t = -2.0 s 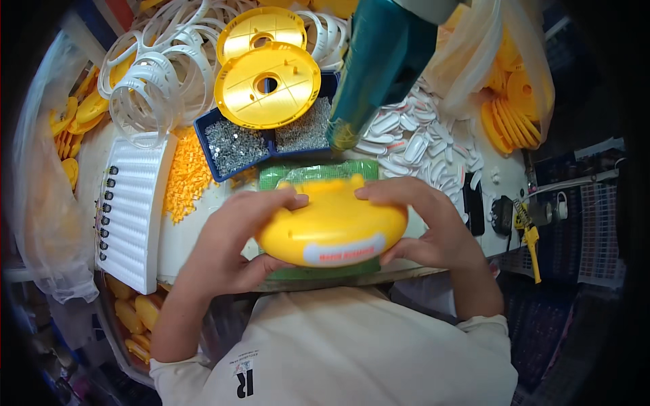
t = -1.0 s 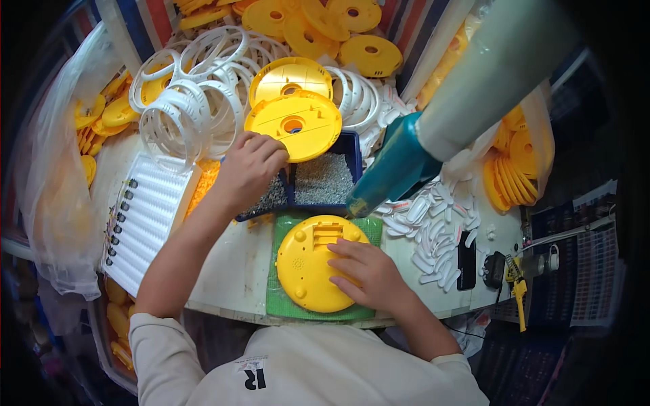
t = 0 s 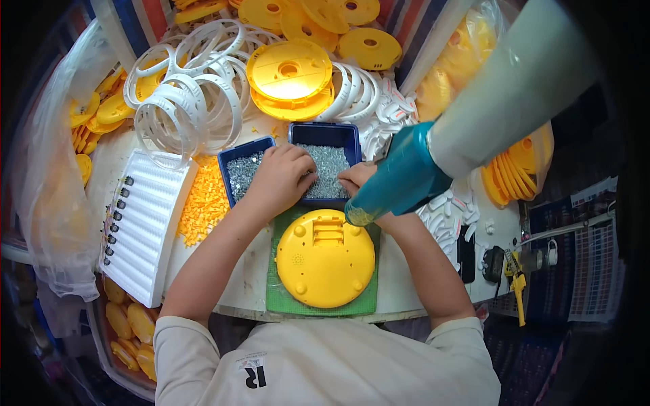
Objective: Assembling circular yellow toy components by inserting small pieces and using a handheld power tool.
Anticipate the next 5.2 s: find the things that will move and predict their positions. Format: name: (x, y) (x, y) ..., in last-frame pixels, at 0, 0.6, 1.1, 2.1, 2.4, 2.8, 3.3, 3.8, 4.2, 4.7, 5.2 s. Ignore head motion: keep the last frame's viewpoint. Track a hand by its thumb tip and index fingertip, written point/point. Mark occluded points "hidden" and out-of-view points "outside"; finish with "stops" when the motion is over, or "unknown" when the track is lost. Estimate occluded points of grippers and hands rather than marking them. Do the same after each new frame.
left hand: (313, 179)/(311, 171) (313, 180)/(312, 172) (306, 206)/(304, 199) (293, 270)/(299, 257) (309, 183)/(312, 172) (306, 183)/(304, 177) (299, 212)/(298, 207) (291, 226)/(300, 217) (297, 180)/(298, 171) (297, 191)/(294, 185) (276, 245)/(274, 245)
right hand: (344, 184)/(345, 181) (351, 249)/(355, 244) (349, 247)/(353, 238) (346, 181)/(348, 177) (362, 205)/(361, 201) (354, 216)/(352, 213) (361, 215)/(356, 209) (327, 175)/(330, 172) (345, 189)/(346, 182) (372, 255)/(373, 254) (378, 254)/(377, 253)

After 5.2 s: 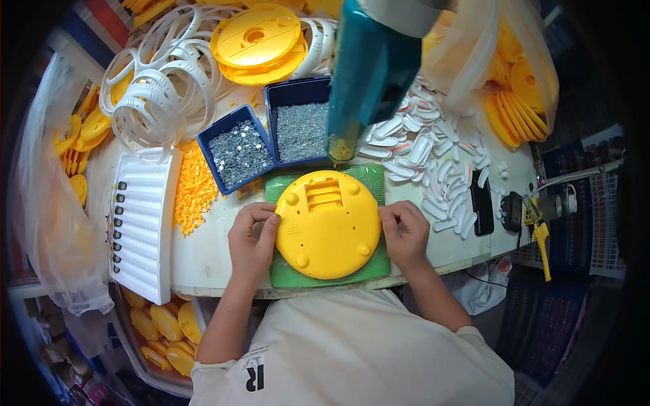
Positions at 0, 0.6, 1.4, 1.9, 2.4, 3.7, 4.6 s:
teal electric screwdriver: (370, 76) (370, 76) (370, 76) (370, 76) (370, 76) (412, 77) (416, 148)
left hand: (274, 217)/(272, 217) (275, 222)/(277, 223) (302, 142)/(301, 130) (294, 140)/(292, 133) (290, 248)/(287, 241) (252, 235)/(253, 229) (341, 205)/(328, 171)
right hand: (385, 212)/(384, 210) (319, 134)/(318, 128) (384, 195)/(381, 190) (370, 271)/(368, 265) (375, 256)/(389, 254) (410, 103)/(404, 87) (420, 166)/(363, 126)

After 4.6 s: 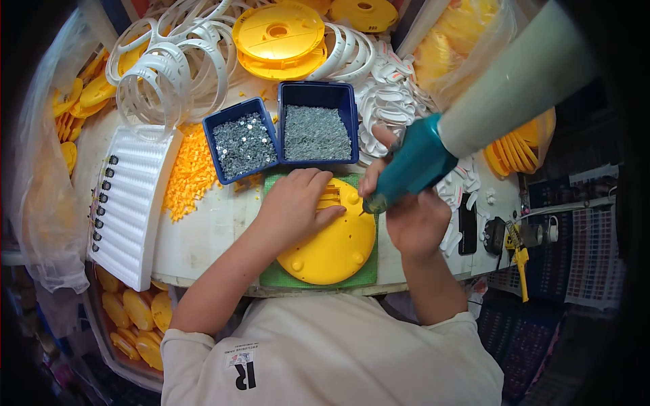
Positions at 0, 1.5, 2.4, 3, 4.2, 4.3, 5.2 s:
teal electric screwdriver: (414, 164) (355, 257) (345, 188) (377, 180) (428, 158) (425, 160) (449, 205)
left hand: (336, 210)/(327, 176) (335, 201)/(332, 180) (295, 234)/(275, 204) (298, 230)/(278, 196) (345, 203)/(337, 181) (349, 204)/(339, 183) (357, 211)/(350, 188)
right hand: (430, 181)/(374, 136) (334, 266)/(287, 250) (339, 206)/(262, 183) (376, 190)/(280, 161) (459, 168)/(382, 124) (457, 170)/(380, 127) (478, 219)/(408, 164)

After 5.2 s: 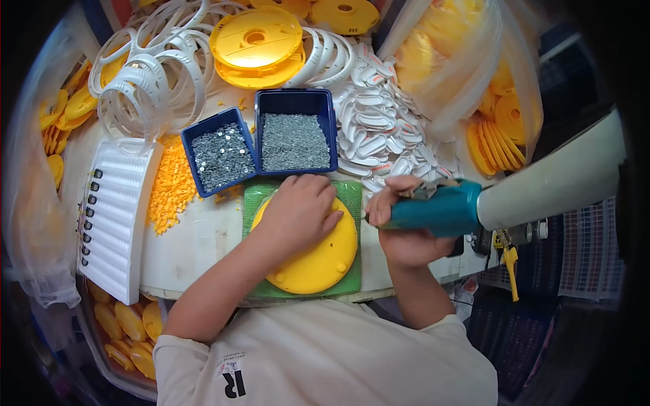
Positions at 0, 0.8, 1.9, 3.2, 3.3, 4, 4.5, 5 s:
round yellow toy with battery compartment: (305, 244) (305, 244) (305, 244) (305, 244) (305, 244) (295, 228) (299, 281) (291, 284)
teal electric screwdriver: (433, 211) (404, 227) (396, 295) (342, 297) (344, 282) (370, 113) stops
left hand: (340, 219)/(332, 196) (353, 252)/(354, 226) (328, 277)/(335, 250) (289, 282)/(299, 256) (290, 283)/(298, 256) (262, 252)/(262, 207) (282, 316)/(295, 315) (280, 323)/(283, 312)
right hand: (461, 227)/(388, 172) (424, 236)/(369, 205) (411, 300)/(351, 270) (296, 304)/(286, 292) (343, 300)/(293, 262) (328, 250)/(328, 198) (376, 265)/(331, 218) (348, 269)/(310, 230)

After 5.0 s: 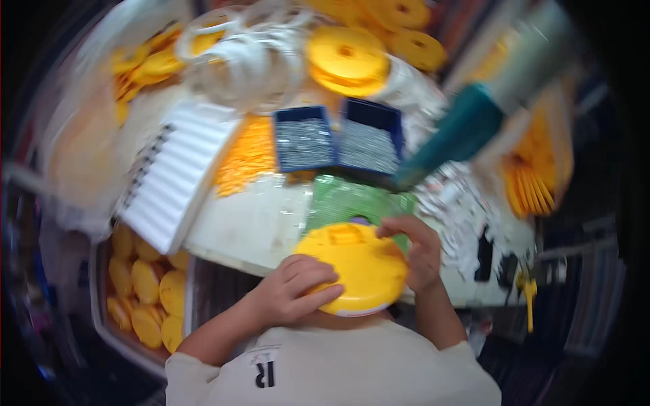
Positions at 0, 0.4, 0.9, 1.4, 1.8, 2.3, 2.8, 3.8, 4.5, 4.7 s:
round yellow toy with battery compartment: (350, 268) (159, 229) (174, 284) (180, 240) (163, 185) hidden hidden hidden hidden hidden
yellow toy base with speaker and wires: hidden hidden hidden hidden hidden hidden (168, 56) (176, 54) (237, 109) (345, 204)
left hand: (331, 302)/(340, 288) (123, 295)/(122, 270) (167, 302)/(175, 303) (167, 258)/(163, 265) (174, 189)/(175, 188) (143, 262)/(139, 263) (188, 76)/(183, 76) (181, 48)/(183, 50) (235, 183)/(232, 181) (320, 281)/(327, 282)
right hand: (418, 251)/(385, 219) (385, 218)/(373, 214) (323, 247)/(317, 245) (327, 235)/(321, 224) (330, 237)/(328, 230) (323, 255)/(320, 246) (325, 234)/(324, 224) (322, 237)/(322, 232) (332, 237)/(327, 215) (375, 238)/(353, 208)

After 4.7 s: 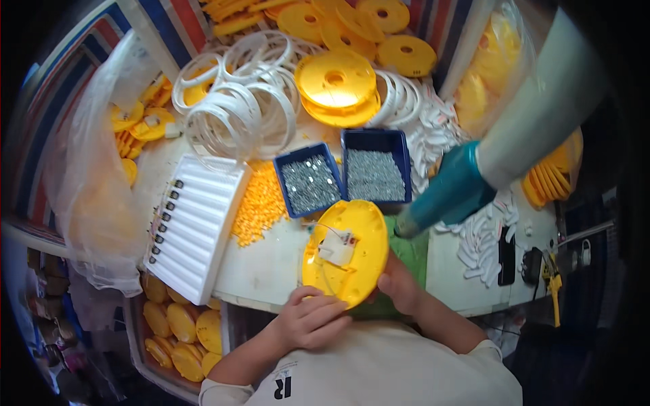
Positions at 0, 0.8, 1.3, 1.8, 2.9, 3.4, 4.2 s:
yellow toy base with speaker and wires: (345, 254) (379, 261) (374, 264) (372, 266) (377, 269) stops
left hand: (339, 318)/(344, 319) (333, 287)/(339, 270) (335, 284)/(334, 266) (328, 277)/(326, 262) (328, 275)/(348, 264) (348, 290)/(351, 257) (339, 284)/(348, 256)
right hand: (380, 276)/(360, 243) (413, 252)/(413, 239) (379, 284)/(380, 266) (350, 283)/(342, 267) (382, 278)/(380, 250) (448, 183)/(449, 175) (387, 228)/(381, 221)

